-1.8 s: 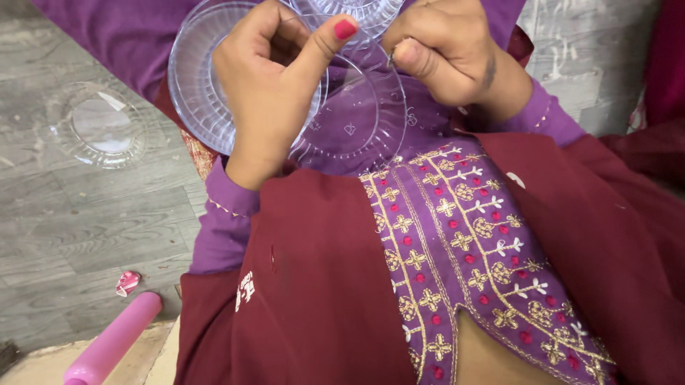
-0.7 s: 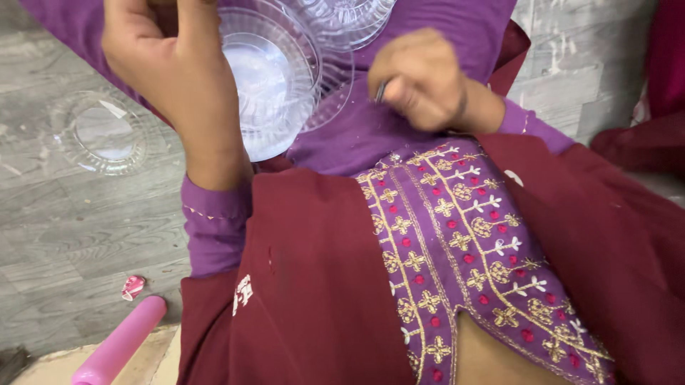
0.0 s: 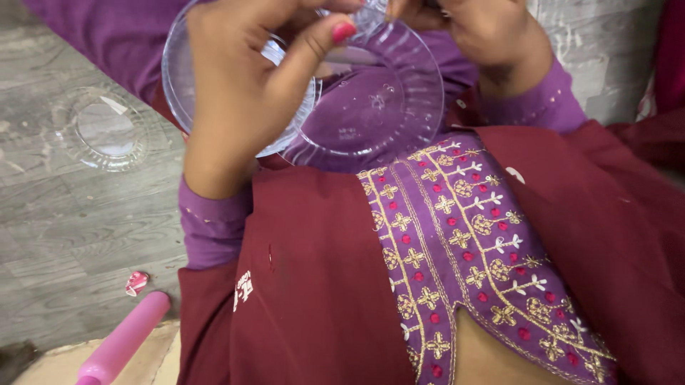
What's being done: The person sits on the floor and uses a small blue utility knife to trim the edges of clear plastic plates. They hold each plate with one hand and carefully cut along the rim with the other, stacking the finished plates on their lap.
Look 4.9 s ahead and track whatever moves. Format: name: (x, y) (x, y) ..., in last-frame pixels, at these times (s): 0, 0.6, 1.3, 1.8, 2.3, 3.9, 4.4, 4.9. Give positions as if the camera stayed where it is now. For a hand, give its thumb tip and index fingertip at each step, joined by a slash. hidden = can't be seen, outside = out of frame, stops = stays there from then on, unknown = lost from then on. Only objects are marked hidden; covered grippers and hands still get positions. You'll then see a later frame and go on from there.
small blue utility knife: (430, 5) (425, 74) (423, 78) (444, 29) hidden hidden (401, 74) (429, 13)
clear plastic plate: (362, 91) (341, 102) (309, 65) (358, 7) (342, 5) stops
clear plastic plate: (241, 77) (241, 77) (241, 77) (241, 77) (244, 71) (338, 100) (277, 56) (337, 30)
left hand: (337, 18)/outside (332, 23)/(332, 15) outside outside (208, 35)/(193, 10) (305, 24)/(303, 6) outside (281, 22)/outside
right hand: outside/(402, 19) (436, 66)/(421, 77) (427, 70)/(411, 81) outside/(425, 5) unknown

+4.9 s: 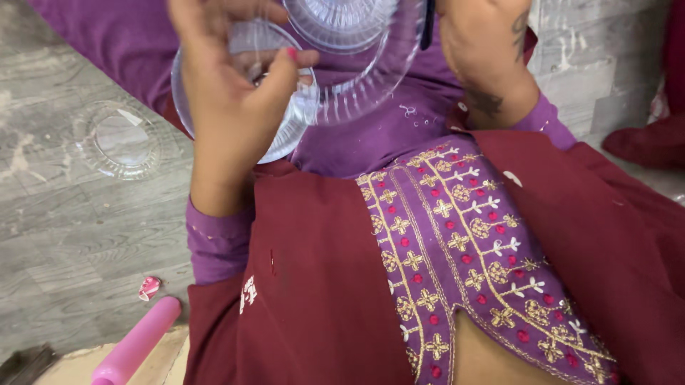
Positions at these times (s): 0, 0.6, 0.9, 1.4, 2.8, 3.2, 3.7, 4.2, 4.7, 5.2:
small blue utility knife: (428, 24) (421, 35) (416, 41) (408, 54) hidden (400, 15) (435, 22) (415, 29) (429, 62) (434, 80)
clear plastic plate: (337, 43) (346, 61) (326, 74) (287, 40) (343, 76) (352, 82) (351, 82) (356, 89) (362, 101) (360, 102)
left hand: (284, 38)/outside (308, 2)/(318, 8) (275, 6)/(280, 7) outside (343, 7)/(334, 21) (364, 17)/(350, 32) (356, 14)/(344, 25) (364, 19)/(352, 36) (386, 48)/(365, 55) (381, 47)/(366, 57)
right hand: (432, 11)/(433, 22) (393, 48)/(391, 57) (405, 27)/(398, 39) (402, 67)/(382, 77) unknown

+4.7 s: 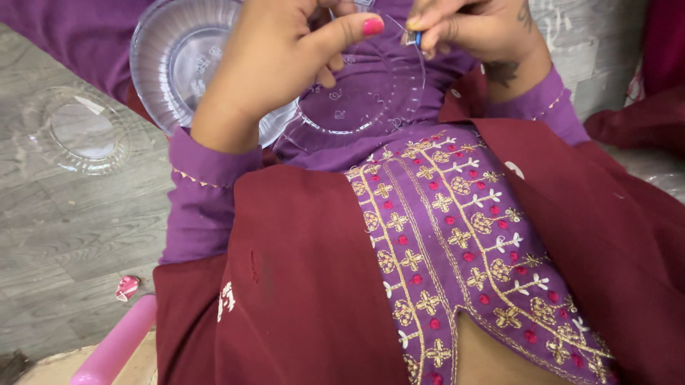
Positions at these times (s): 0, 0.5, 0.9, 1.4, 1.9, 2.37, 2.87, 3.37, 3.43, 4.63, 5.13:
small blue utility knife: (417, 38) (422, 59) (413, 80) (416, 14) (406, 45) (405, 30) (402, 68) outside outside hidden (413, 70)
clear plastic plate: (347, 81) (345, 82) (333, 80) (328, 68) (334, 78) (321, 67) (319, 81) (342, 35) (341, 24) (342, 54) (303, 46)
left hand: (373, 21)/(350, 30) (368, 21)/(351, 32) (345, 8)/(330, 27) outside/(311, 8) outside/(319, 18) outside/(286, 7) outside/(294, 22) outside outside outside/(311, 9) outside
right hand: (425, 36)/(425, 29) (428, 58)/(430, 47) (414, 84)/(416, 70) (425, 14)/(422, 6) (412, 58)/(415, 45) (409, 33)/(417, 17) (407, 67)/(410, 55) outside outside outside/(408, 22) (420, 43)/(407, 63)

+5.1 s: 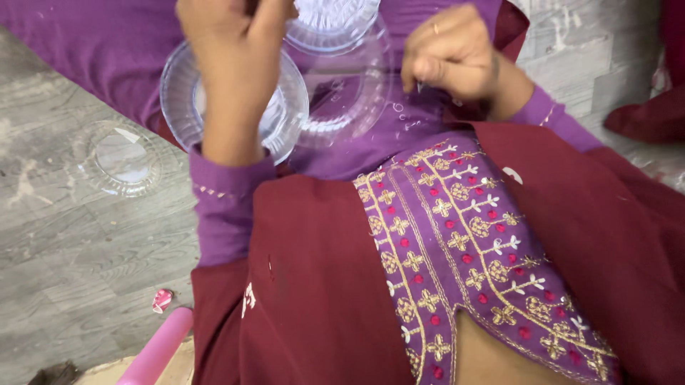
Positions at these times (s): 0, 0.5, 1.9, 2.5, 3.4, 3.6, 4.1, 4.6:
small blue utility knife: (420, 83) hidden (412, 39) (402, 55) (397, 58) (423, 44) outside hidden
clear plastic plate: (316, 70) (341, 87) (342, 89) (341, 91) (324, 80) (325, 24) outside hidden
clear plastic plate: (234, 98) (234, 98) (234, 98) (234, 98) (234, 98) (234, 98) (234, 98) (273, 41)
left hand: outside (338, 7)/(326, 24) (335, 9)/(325, 23) (330, 7)/(329, 24) outside outside outside (251, 60)/(197, 20)
right hand: (425, 60)/(414, 78) (405, 11)/(392, 29) (416, 29)/(403, 61) (406, 45)/(398, 67) (410, 58)/(399, 73) (435, 29)/(410, 52) outside unknown

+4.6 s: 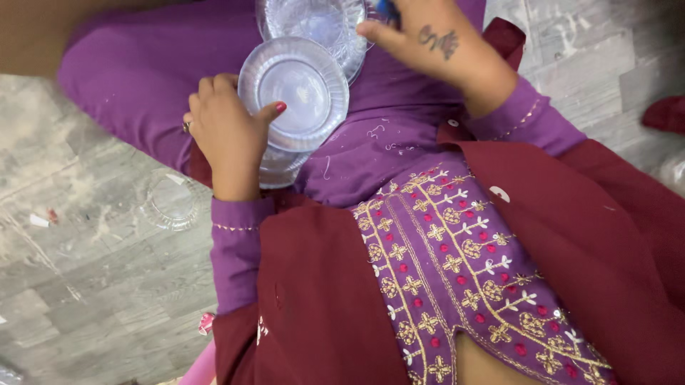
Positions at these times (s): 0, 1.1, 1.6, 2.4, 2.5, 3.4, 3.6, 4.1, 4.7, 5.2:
small blue utility knife: hidden (273, 92) (271, 114) (276, 114) (278, 121) (397, 20) (426, 12) (337, 29) (338, 43) (359, 67)
clear plastic plate: (293, 94) (263, 146) (247, 153) (240, 152) (236, 152) (256, 83) (268, 79) (289, 125) (315, 127) (327, 138)
left hand: (279, 110)/(234, 85) (249, 165)/(217, 128) (219, 135)/(169, 112) (202, 121)/(175, 110) (191, 118)/(163, 105) (198, 48)/(170, 19) (211, 39)/(190, 12) (273, 58)/(271, 44) (320, 54)/(307, 43) (333, 72)/(328, 65)

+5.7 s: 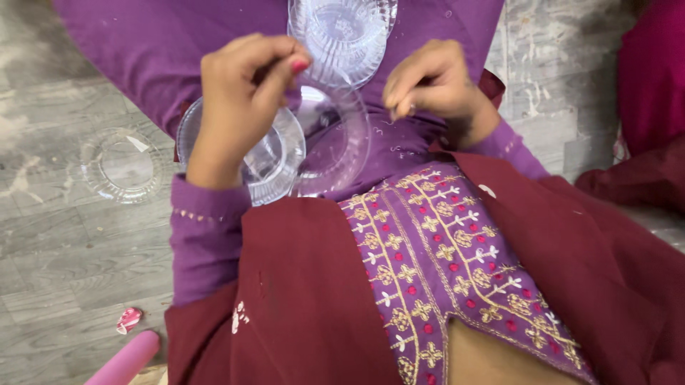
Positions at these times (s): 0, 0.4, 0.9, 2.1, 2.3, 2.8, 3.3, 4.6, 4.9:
small blue utility knife: (398, 111) (364, 89) (365, 93) (363, 90) (381, 122) (377, 58) (371, 69) hidden (412, 100)
clear plastic plate: (306, 134) (325, 142) (326, 144) (324, 143) (292, 118) (342, 117) (354, 128) (354, 143) (335, 140)
left hand: (321, 57)/(322, 51) (328, 79)/(329, 73) (330, 84)/(331, 81) (312, 77)/(314, 73) (268, 48)/(270, 44) (333, 58)/(302, 66) (358, 77)/(333, 82) (365, 92)/(343, 97) (327, 82)/(311, 98)
right hand: (403, 95)/(400, 83) (377, 84)/(381, 73) (376, 92)/(376, 79) (375, 90)/(367, 80) (394, 106)/(384, 95) (384, 57)/(373, 62) (370, 54)/(368, 74) (399, 92)/(385, 108) (417, 88)/(397, 108)

